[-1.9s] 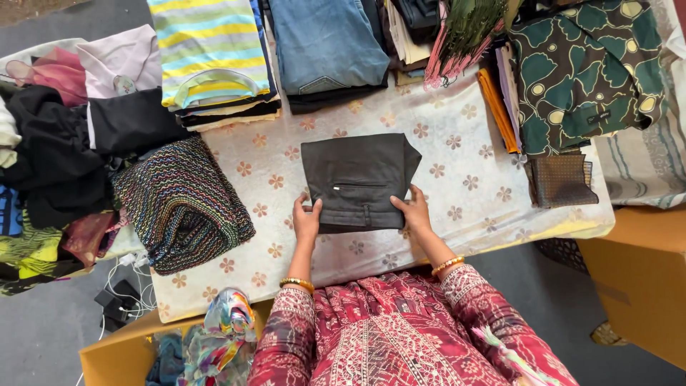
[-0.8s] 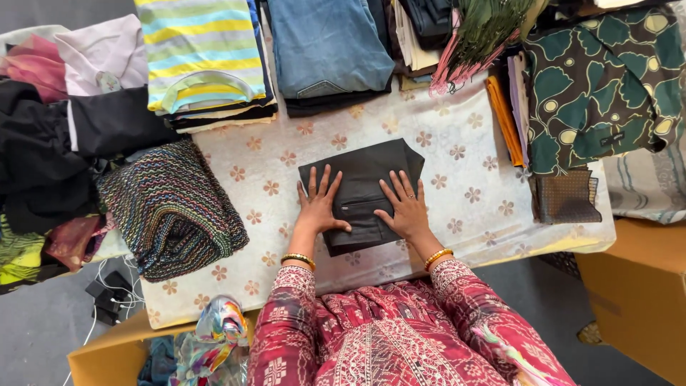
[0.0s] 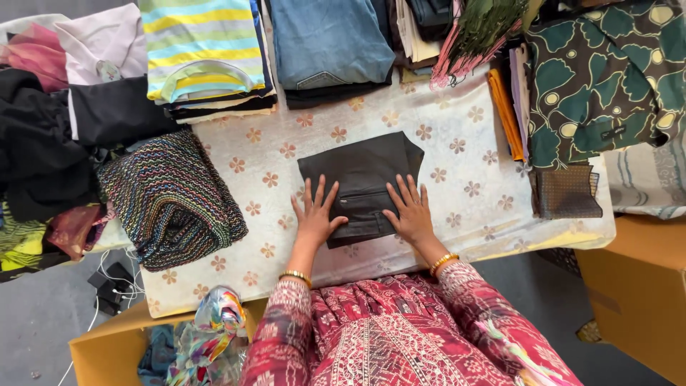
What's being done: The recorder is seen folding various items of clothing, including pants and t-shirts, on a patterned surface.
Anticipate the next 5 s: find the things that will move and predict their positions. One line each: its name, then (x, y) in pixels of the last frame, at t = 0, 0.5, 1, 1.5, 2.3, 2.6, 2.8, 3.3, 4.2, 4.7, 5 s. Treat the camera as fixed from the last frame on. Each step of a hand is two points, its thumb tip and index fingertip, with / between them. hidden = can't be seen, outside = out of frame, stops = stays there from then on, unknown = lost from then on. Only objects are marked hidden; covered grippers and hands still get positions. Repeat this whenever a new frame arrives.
dark gray folded trousers: (360, 187) (365, 193) (364, 189) (365, 189) (363, 182) (364, 183) (376, 179) (380, 176) (332, 32) (327, 13) (322, 18)
left hand: (347, 225)/(336, 183) (339, 230)/(312, 209) (339, 217)/(326, 216) (329, 209)/(328, 198) (334, 213)/(327, 204) (340, 217)/(330, 206) (366, 245)/(363, 236) (340, 168)/(332, 155) (304, 68)/(292, 43) (291, 31)/outside (316, 17)/outside
right hand: (383, 212)/(387, 184) (401, 219)/(419, 197) (400, 204)/(403, 194) (408, 203)/(400, 194) (401, 208)/(401, 186) (401, 212)/(405, 182) (423, 182)/(438, 162) (399, 211)/(408, 199) (381, 54)/(392, 18) (374, 31)/(376, 4) (320, 31)/outside

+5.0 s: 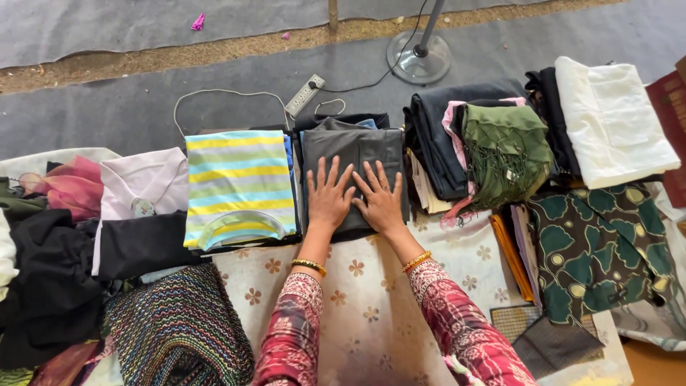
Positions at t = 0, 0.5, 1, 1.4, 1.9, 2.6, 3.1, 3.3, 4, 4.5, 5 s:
small dark mesh cloth: (553, 341) (553, 341) (553, 341) (553, 341) (533, 352) (531, 331) (535, 343) (526, 352) (436, 384) (529, 359) (561, 335)
left hand: (351, 188)/(349, 166) (354, 194)/(346, 168) (345, 230)/(337, 204) (335, 340)/(326, 312) (342, 362)/(335, 334) (349, 373)/(340, 344) (355, 370)/(345, 344) (396, 376)/(388, 353) outside/(438, 377) outside/(426, 383) outside
right hand: (354, 199)/(355, 173) (351, 203)/(355, 175) (384, 278)/(391, 245) (417, 359)/(415, 340) (542, 366)/(531, 345) (555, 324)/(558, 317) (562, 348)/(563, 342) (550, 367)/(548, 361) outside/(459, 379) (548, 382)/(553, 379) (524, 345)/(557, 332)

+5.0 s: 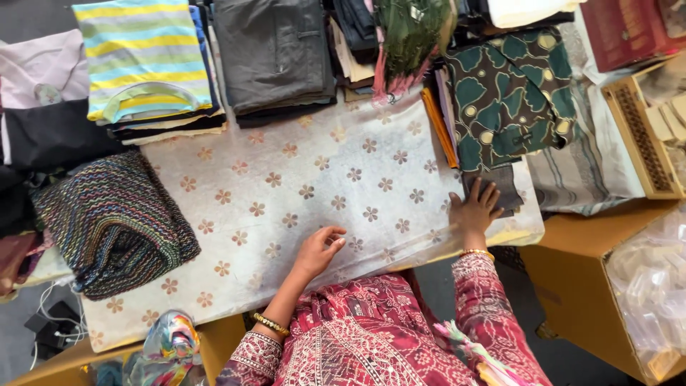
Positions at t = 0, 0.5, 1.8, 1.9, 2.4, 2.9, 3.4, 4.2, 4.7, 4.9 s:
small dark mesh cloth: (492, 189) (495, 189) (480, 191) (478, 192) (481, 192) (486, 188) (486, 178) (482, 202) stops
left hand: (343, 241)/(342, 232) (339, 244)/(337, 239) (335, 253)/(332, 243) (334, 254)/(331, 244) (334, 256)/(331, 245) (333, 258)/(330, 246) (330, 258)/(327, 245) (318, 262)/(315, 245) (85, 210)/(78, 196) outside
right hand: (452, 192)/(482, 177) (473, 181)/(499, 167) (499, 206)/(514, 210) (491, 208)/(508, 214) (487, 206)/(510, 210) (503, 201)/(523, 202) (466, 171)/(489, 160) (405, 204)/(418, 187) (331, 231)/(328, 196) (326, 235)/(322, 195)

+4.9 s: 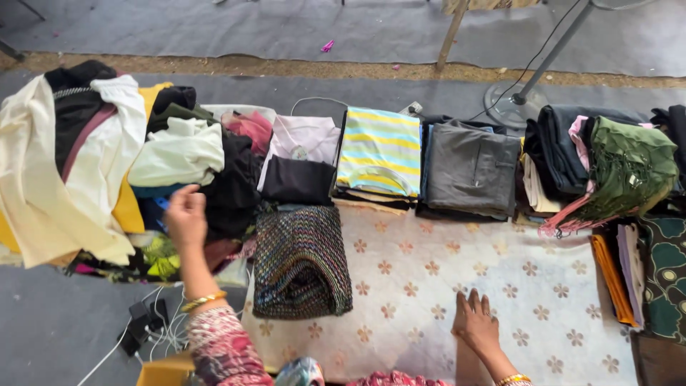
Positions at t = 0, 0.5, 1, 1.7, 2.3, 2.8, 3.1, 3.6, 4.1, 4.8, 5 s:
cream graphic t-shirt: (178, 153) (172, 153) (167, 139) (521, 293) (624, 331) (611, 287) outside (472, 252) (463, 234) stops
left hand: (201, 194)/(197, 189) (175, 165)/(155, 147) (114, 138)/(103, 139) (461, 215)/(457, 210) (564, 341)/(576, 308) (498, 213)/(475, 211) (635, 161)/(614, 151) (379, 167)/(379, 156) (376, 296)/(385, 287) (403, 296)/(402, 293) (386, 293)/(385, 291)
right hand: (454, 333)/(461, 293) (455, 333)/(457, 287) (454, 330)/(455, 284) (518, 279)/(539, 249) (647, 327)/(660, 309) outside outside outside/(439, 345) (508, 320)/(505, 307) (550, 336)/(547, 318) (555, 330)/(551, 322)

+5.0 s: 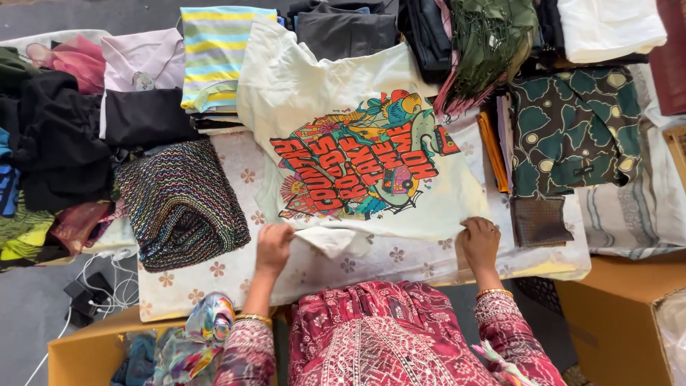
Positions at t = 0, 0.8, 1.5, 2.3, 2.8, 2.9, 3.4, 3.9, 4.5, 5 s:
cream graphic t-shirt: (360, 159) (343, 157) (337, 159) (339, 147) (334, 161) (337, 158) (350, 151) (355, 151) (348, 126) (347, 127)
left hand: (292, 235)/(290, 234) (256, 183)/(251, 173) (258, 158)/(250, 156) (332, 195)/(324, 173) (351, 211)/(345, 187) (339, 214)/(333, 190) (294, 252)/(270, 239) (292, 246)/(297, 244) (272, 180)/(271, 171) (270, 201)/(277, 186)
right hand: (467, 231)/(462, 224) (456, 158)/(454, 156) (435, 146)/(442, 138) (379, 190)/(378, 171) (363, 217)/(364, 193) (379, 212)/(382, 190) (467, 214)/(483, 194) (478, 206)/(485, 197) (457, 164)/(463, 150) (468, 170)/(464, 166)

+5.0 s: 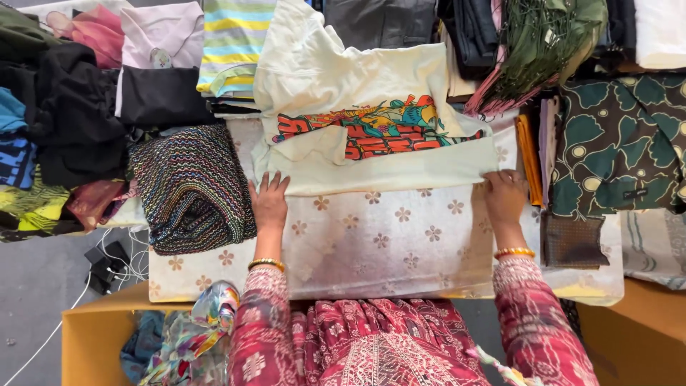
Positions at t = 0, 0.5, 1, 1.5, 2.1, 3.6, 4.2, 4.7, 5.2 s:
cream graphic t-shirt: (364, 123) (367, 180) (369, 177) (372, 175) (370, 171) (370, 171) (370, 171) (370, 171) (360, 172)
multicolored zigzag knit garment: (193, 189) (193, 189) (193, 189) (193, 189) (193, 189) (185, 200) (179, 197) (159, 195) (159, 195)
left hand: (278, 192)/(286, 177) (279, 263)/(289, 243) (308, 226)/(308, 213) (304, 202)/(298, 195) (294, 254)/(280, 238) (162, 236)/(156, 237) (151, 185)/(142, 187) (135, 188)/(115, 191) (285, 206)/(264, 188)
right hand: (487, 182)/(483, 177) (492, 252)/(488, 246) (463, 219)/(458, 206) (476, 217)/(480, 210) (449, 238)/(461, 211) (451, 227)/(465, 208) (442, 224)/(463, 208) (440, 223)/(460, 207) (481, 209)/(493, 198)

